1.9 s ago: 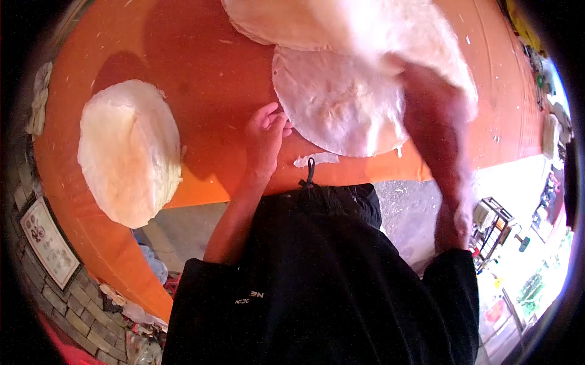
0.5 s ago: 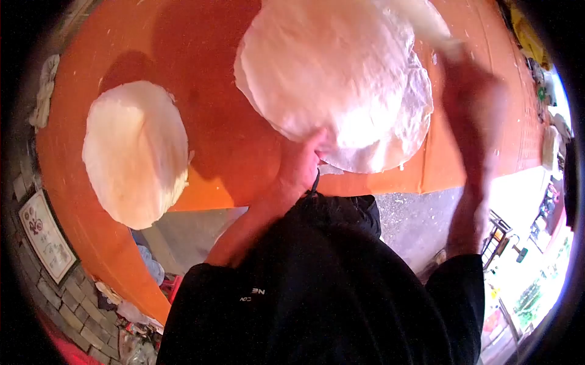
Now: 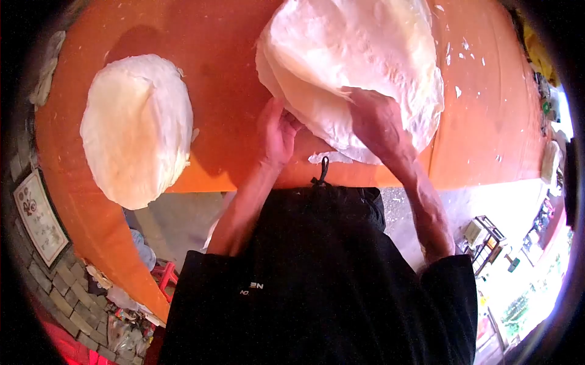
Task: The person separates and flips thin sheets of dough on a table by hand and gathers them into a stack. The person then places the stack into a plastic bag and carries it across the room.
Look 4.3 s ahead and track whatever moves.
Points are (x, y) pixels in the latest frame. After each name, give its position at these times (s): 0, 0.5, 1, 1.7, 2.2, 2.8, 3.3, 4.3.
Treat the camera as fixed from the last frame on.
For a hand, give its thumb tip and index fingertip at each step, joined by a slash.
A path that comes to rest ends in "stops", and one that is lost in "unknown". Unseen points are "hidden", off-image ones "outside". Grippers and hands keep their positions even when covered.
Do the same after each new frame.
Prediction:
bunch of thin dough sheets: (352, 68) (353, 71) (351, 90) (348, 90) (352, 95) (310, 97) (318, 102) (128, 149)
left hand: (277, 100)/(288, 91) (310, 92)/(317, 88) (313, 131)/(320, 125) (295, 137)/(306, 130) (320, 161)/(324, 155) (217, 128)/(223, 110) (231, 127)/(226, 115) (100, 196)/(104, 178)
right hand: (355, 107)/(347, 94) (318, 121)/(332, 97) (499, 76)/(497, 71) (335, 137)/(333, 133) (285, 143)/(308, 124) (408, 80)/(397, 72) (406, 69)/(404, 53) (133, 87)/(140, 63)

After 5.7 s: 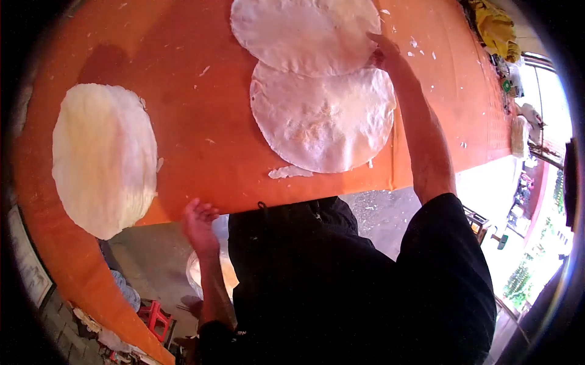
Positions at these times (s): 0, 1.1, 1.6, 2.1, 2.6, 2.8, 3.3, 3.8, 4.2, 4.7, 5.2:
thick stack of round dough sheets: (104, 160) (104, 160) (104, 160) (104, 160) (104, 160) (104, 160) (104, 160) (104, 160) (104, 160) (121, 172) (126, 180)
thin round dough sheet: (305, 29) (336, 102) (348, 87) (302, 117) (229, 132) (104, 176) (90, 184) (109, 172) (114, 151) hidden hidden
left hand: (187, 210)/(196, 201) (292, 147)/(291, 140) (285, 127)/(301, 117) (231, 154)/(228, 144) (153, 175)/(146, 160) (70, 229)/(65, 218) (82, 221)/(79, 219) (92, 217)/(96, 209) (96, 224)/(98, 213) (94, 217)/(97, 207) (91, 222)/(95, 209)
right hand: (370, 43)/(367, 40) (388, 128)/(392, 120) (336, 142)/(327, 128) (367, 92)/(360, 90) outside outside (98, 115)/(108, 89) (112, 104)/(115, 101) unknown

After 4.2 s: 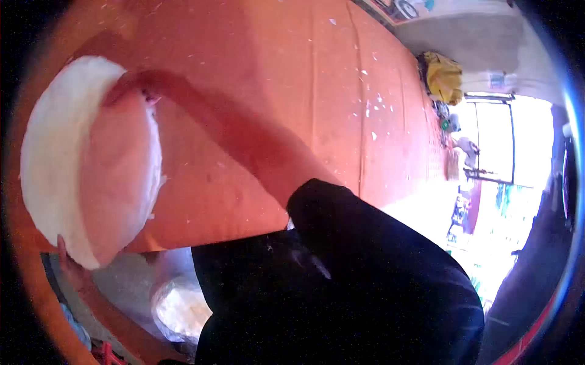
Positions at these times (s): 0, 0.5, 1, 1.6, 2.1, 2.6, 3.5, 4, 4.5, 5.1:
thick stack of round dough sheets: (91, 160) (108, 185) (114, 203) (128, 182) (128, 186) (122, 193) (166, 224) (170, 224) (172, 240) (177, 238)
left hand: (62, 246)/(63, 232) (63, 236)/(65, 225) (64, 243)/(67, 226) (62, 240)/(63, 225) (62, 241)/(64, 229) (65, 253)/(59, 237) (134, 292)/(132, 271) (175, 293)/(163, 280) (171, 298)/(163, 284) (171, 300)/(163, 279)

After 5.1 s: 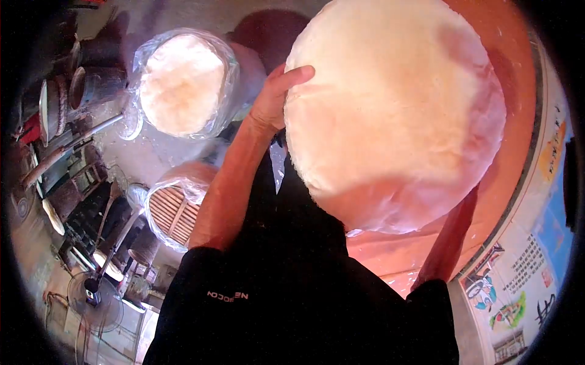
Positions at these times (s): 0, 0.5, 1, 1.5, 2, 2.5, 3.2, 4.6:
thick stack of round dough sheets: (393, 114) (372, 103) (202, 90) (181, 94) (174, 89) stops
clear plastic bag: (206, 96) (206, 96) (206, 96) (206, 96) (206, 96) (206, 96) (206, 96) (231, 67)
left hand: (311, 71)/(324, 65) (304, 71)/(317, 58) (137, 132)/(147, 124) (137, 122)/(150, 113) unknown
right hand: (470, 145)/(465, 135) (473, 123)/(467, 110) (220, 16)/(224, 12) (216, 37)/(218, 34) (228, 35)/(228, 33) (232, 33)/(230, 34) (191, 44)/(196, 31) (182, 127)/(185, 112)

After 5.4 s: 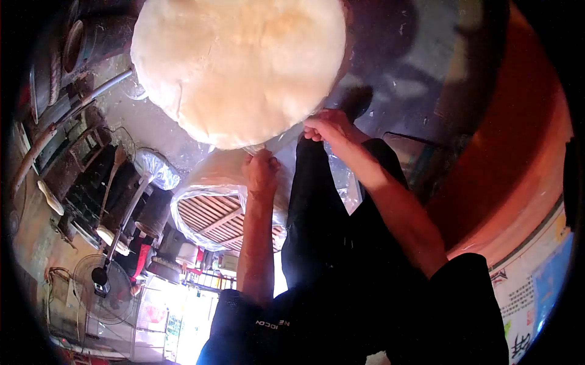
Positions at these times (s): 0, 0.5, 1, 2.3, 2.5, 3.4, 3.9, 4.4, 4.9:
clear plastic bag: (274, 144) (291, 142) (323, 122) (335, 52) (359, 62) (352, 41) (353, 48) (344, 70) (331, 89)
left hand: (268, 152)/(267, 153) (295, 150)/(296, 151) (264, 129)/(260, 129) (160, 104)/(166, 100) (165, 87)/(174, 82) (138, 82)/(149, 84) (141, 94)/(145, 92) (150, 118)/(158, 120) (177, 138)/(182, 138)
right hand: (306, 120)/(308, 126) (307, 121)/(319, 114) (359, 100)/(361, 88) outside outside outside outside outside outside

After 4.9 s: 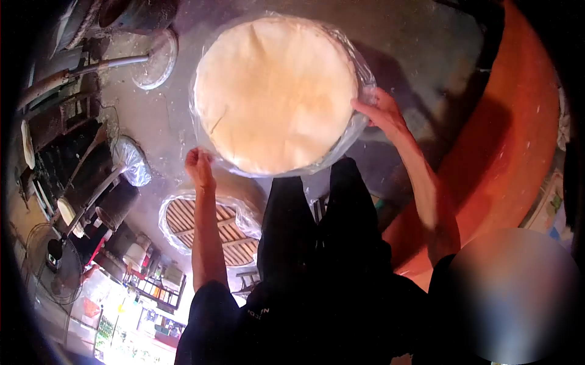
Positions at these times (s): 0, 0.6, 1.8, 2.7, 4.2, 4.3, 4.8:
clear plastic bag: (334, 153) (350, 143) (325, 165) (321, 163) (296, 134) (293, 129) (289, 159)
left hand: (200, 147)/(203, 148) (361, 154)/(351, 135) (330, 179)/(320, 171) (302, 175)/(294, 166) (172, 111)/(170, 112) (196, 106)/(185, 97) (257, 147)/(236, 113)
right hand: (354, 101)/(361, 96) (372, 127)/(370, 109) (346, 156)/(343, 138) (367, 88)/(374, 61) (380, 53)/(389, 44) (344, 62)/(353, 36) (338, 141)/(333, 98)

